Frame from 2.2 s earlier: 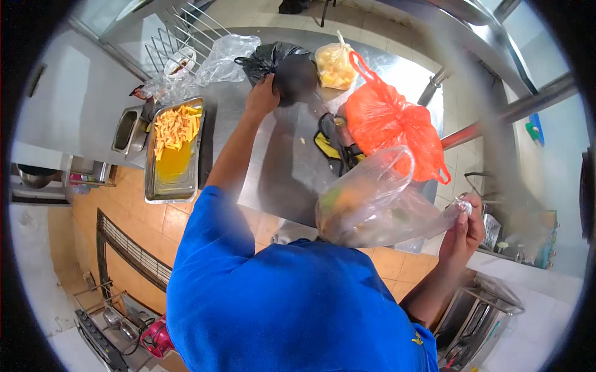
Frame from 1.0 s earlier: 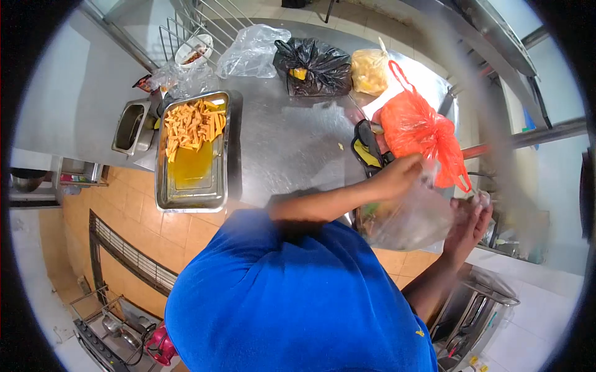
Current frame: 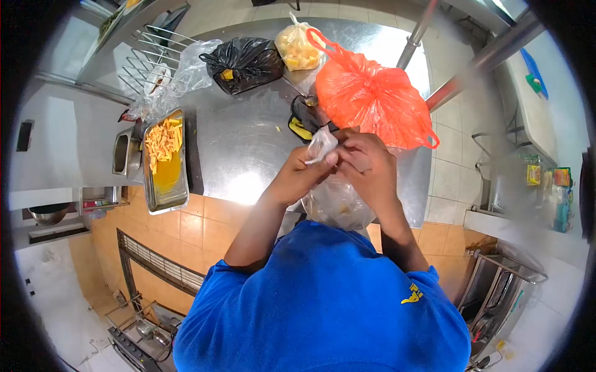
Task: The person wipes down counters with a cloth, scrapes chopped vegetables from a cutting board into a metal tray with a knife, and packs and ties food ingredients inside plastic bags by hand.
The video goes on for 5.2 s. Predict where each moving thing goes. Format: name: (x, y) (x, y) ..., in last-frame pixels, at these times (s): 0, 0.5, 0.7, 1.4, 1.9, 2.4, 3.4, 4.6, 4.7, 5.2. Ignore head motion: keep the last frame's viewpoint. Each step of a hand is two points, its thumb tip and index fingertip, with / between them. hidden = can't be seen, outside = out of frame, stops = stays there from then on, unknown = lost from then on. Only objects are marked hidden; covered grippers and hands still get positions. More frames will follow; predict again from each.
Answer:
clear plastic bag of food scraps: (337, 200) (349, 188) (347, 186) (322, 178) (317, 182) (325, 176) (343, 173) (341, 177) (343, 176) (327, 182)
left hand: (333, 156)/(346, 153) (330, 157)/(342, 124) (332, 155)/(341, 116) (300, 150)/(308, 126) (297, 152)/(318, 135) (304, 110)/(317, 106) (339, 183)/(345, 159) (339, 177)/(341, 157) (339, 176)/(341, 156) (272, 116)/(280, 117)
right hand: (341, 161)/(347, 145) (362, 159)/(364, 152) (360, 134)/(362, 118) (319, 150)/(313, 149) (310, 169)/(301, 156) (345, 133)/(336, 143) (339, 181)/(344, 156) (343, 173)/(344, 151) (343, 171)/(344, 149) (390, 144)/(374, 173)

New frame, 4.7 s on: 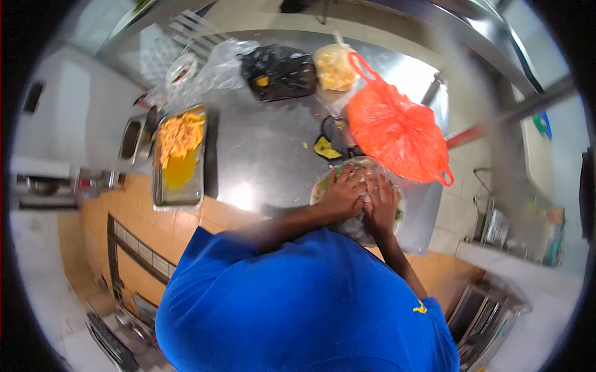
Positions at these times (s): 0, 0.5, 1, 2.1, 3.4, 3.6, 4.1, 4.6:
clear plastic bag of food scraps: (358, 200) (347, 205) (301, 175) (272, 163) (272, 163) (272, 163) (272, 163) (281, 165)
empty translucent white plastic bag: (226, 63) (226, 63) (226, 63) (220, 69) (218, 87) (226, 91) (244, 133) (429, 201)
crumpled clear plastic wrap: (174, 93) (174, 93) (174, 93) (191, 115) (194, 113) hidden hidden hidden
left hand: (361, 201)/(365, 183) (315, 136)/(324, 139) (229, 118)/(238, 117) (181, 116)/(182, 109) (175, 105)/(170, 101) (186, 94)/(178, 95) (203, 134)/(197, 120) (261, 148)/(248, 127)
right hand: (366, 197)/(370, 176) (421, 183)/(403, 206) (375, 127)/(362, 157) (214, 67)/(204, 54) (212, 97)/(213, 98) (196, 144)/(201, 138) (208, 142)/(218, 120) (386, 148)/(414, 120)

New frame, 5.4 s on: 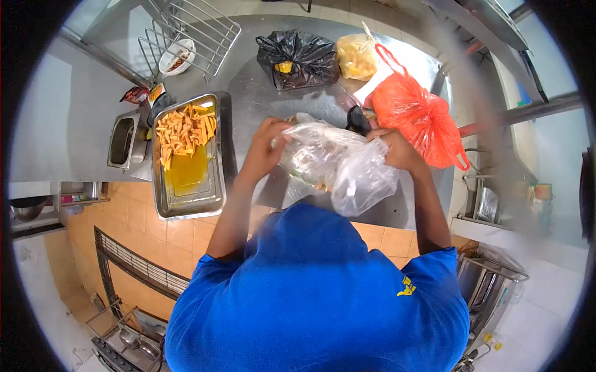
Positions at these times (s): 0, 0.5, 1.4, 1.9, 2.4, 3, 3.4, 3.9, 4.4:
clear plastic bag of food scraps: (315, 156) (321, 148) (328, 164) (327, 156) (325, 137) (302, 194) (310, 157) (308, 175) (311, 172)
empty translucent white plastic bag: (363, 177) (376, 182) (392, 228) (472, 227) (283, 204) (306, 154) (411, 165) (329, 134) (343, 122)
left hand: (291, 133)/(291, 127) (299, 112)/(291, 108) (288, 133)/(276, 124) (323, 108)/(329, 59) (318, 83)/(315, 36) (306, 108)/(311, 95) (305, 109)/(302, 109) (284, 97)/(288, 104) (273, 103)/(277, 110)
right hand: (378, 161)/(367, 150) (386, 156)/(382, 144) (420, 221)/(406, 205) (410, 181)/(414, 148) (326, 198)/(314, 168) (352, 167)/(350, 132) (387, 158)/(372, 127) (329, 155)/(328, 142) (348, 132)/(341, 116)

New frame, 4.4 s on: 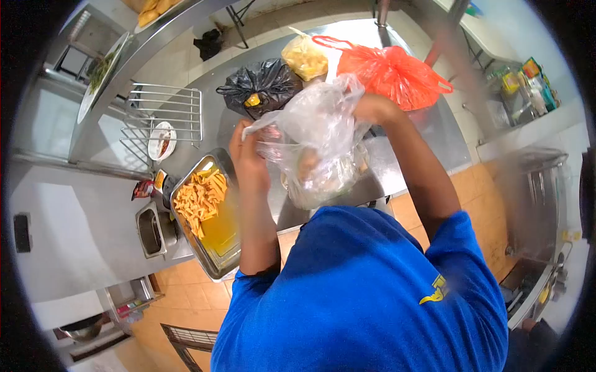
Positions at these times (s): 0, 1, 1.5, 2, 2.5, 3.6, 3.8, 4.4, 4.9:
clear plastic bag of food scraps: (321, 169) (320, 178) (298, 161) (338, 147) (358, 170) (352, 171) (354, 173) (352, 168) (345, 171)
empty translucent white plastic bag: (321, 113) (305, 106) (337, 128) hidden hidden hidden hidden hidden hidden
left hand: (253, 127)/(260, 131) (297, 158)/(303, 164) (206, 140)/(205, 138) (301, 123)/(271, 84) (303, 121)/(307, 103) (349, 139)/(350, 121) (342, 148)/(347, 113) (334, 131)/(344, 110) (341, 131)/(354, 114)
right hand: (330, 118)/(317, 110) (289, 141)/(290, 129) (362, 160)/(369, 150) (410, 121)/(410, 115) (438, 143)/(432, 122) (359, 142)/(362, 109) (357, 133)/(352, 127) (362, 120)/(355, 111) (365, 140)/(357, 125)

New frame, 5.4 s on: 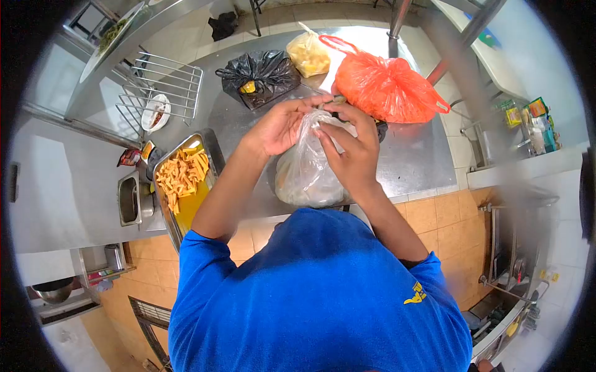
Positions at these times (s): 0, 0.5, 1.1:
clear plastic bag of food scraps: (312, 167) (311, 164) (321, 148)
left hand: (310, 104)/(332, 99) (312, 101)/(324, 93) (281, 115)/(283, 108)
right hand: (323, 134)/(326, 125) (331, 137)/(329, 140) (365, 152)/(366, 142)

